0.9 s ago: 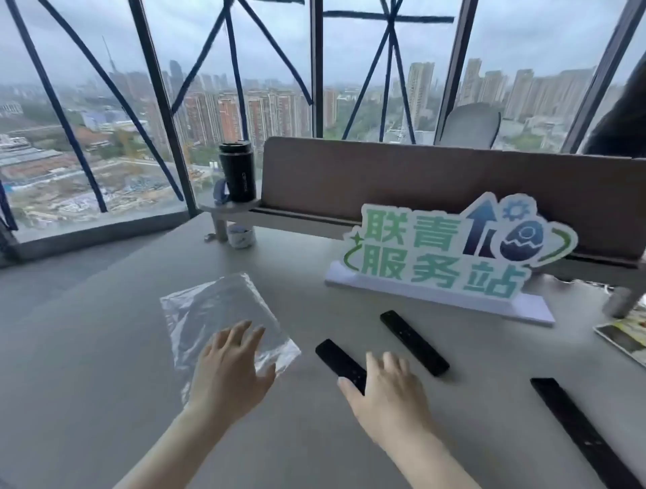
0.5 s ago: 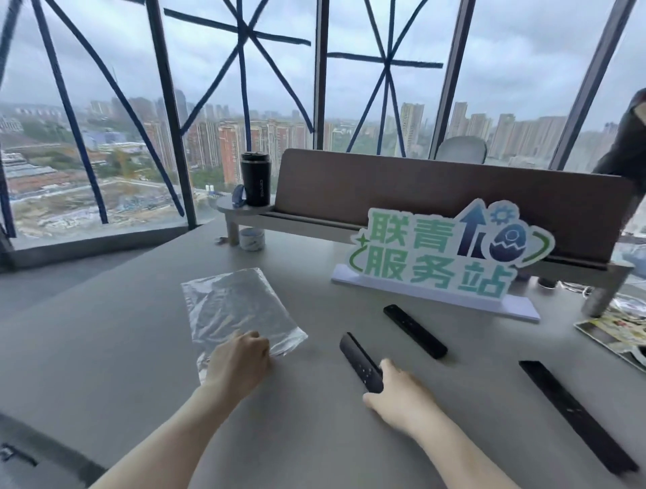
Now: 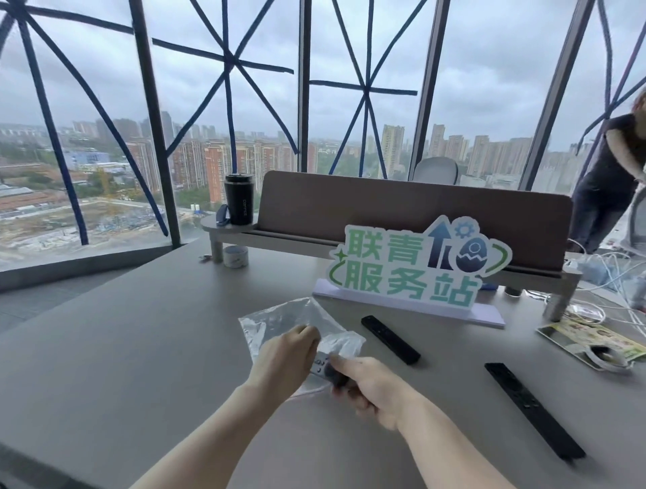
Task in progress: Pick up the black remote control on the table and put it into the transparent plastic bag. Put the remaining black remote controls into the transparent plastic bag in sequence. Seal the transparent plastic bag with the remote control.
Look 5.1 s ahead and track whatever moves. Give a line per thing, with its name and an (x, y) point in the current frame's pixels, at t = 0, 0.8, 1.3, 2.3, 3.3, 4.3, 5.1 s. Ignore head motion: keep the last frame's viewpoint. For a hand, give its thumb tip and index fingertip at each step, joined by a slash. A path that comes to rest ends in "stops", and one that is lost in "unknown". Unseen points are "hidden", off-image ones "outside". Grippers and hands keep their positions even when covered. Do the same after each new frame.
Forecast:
transparent plastic zip bag: (295, 341) (310, 345) (332, 354) (325, 362) (408, 353) (453, 358) (398, 340)
black remote control: (323, 367) (353, 393) (353, 393) (353, 393) hidden hidden hidden
black remote control: (391, 340) (422, 345) (366, 372) hidden hidden hidden hidden
left hand: (312, 339)/(310, 347) (340, 337)/(331, 348) (374, 333)/(368, 348) (354, 354)/(346, 363) (354, 264)/(354, 252) (427, 260)/(430, 265) (354, 237)/(357, 245)
right hand: (328, 357)/(332, 381) (436, 358)/(433, 372) (430, 387)/(419, 392) (402, 384)/(392, 387) (473, 258)/(457, 253) (438, 257)/(440, 265) (466, 272)/(471, 286)

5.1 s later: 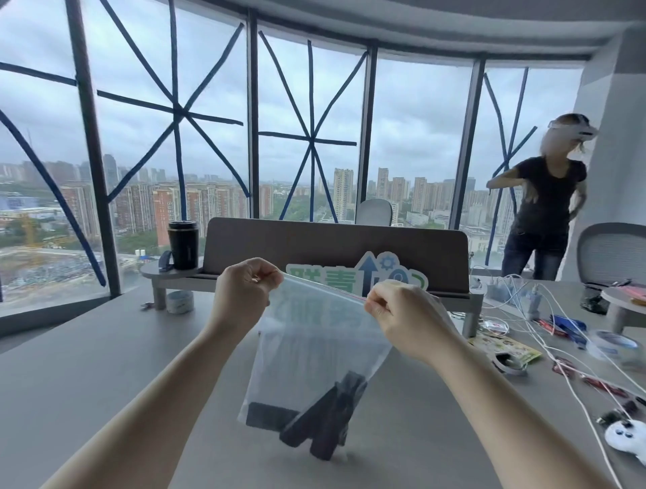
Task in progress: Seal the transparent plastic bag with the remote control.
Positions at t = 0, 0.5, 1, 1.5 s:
transparent plastic zip bag: (315, 361) (289, 360) (222, 298) (194, 351)
left hand: (278, 276)/(280, 282) (236, 278)/(239, 281) (168, 259)/(176, 251) (134, 364)/(141, 357)
right hand: (365, 298)/(371, 309) (349, 292)/(364, 306) (255, 248)/(263, 257) (220, 374)/(225, 376)

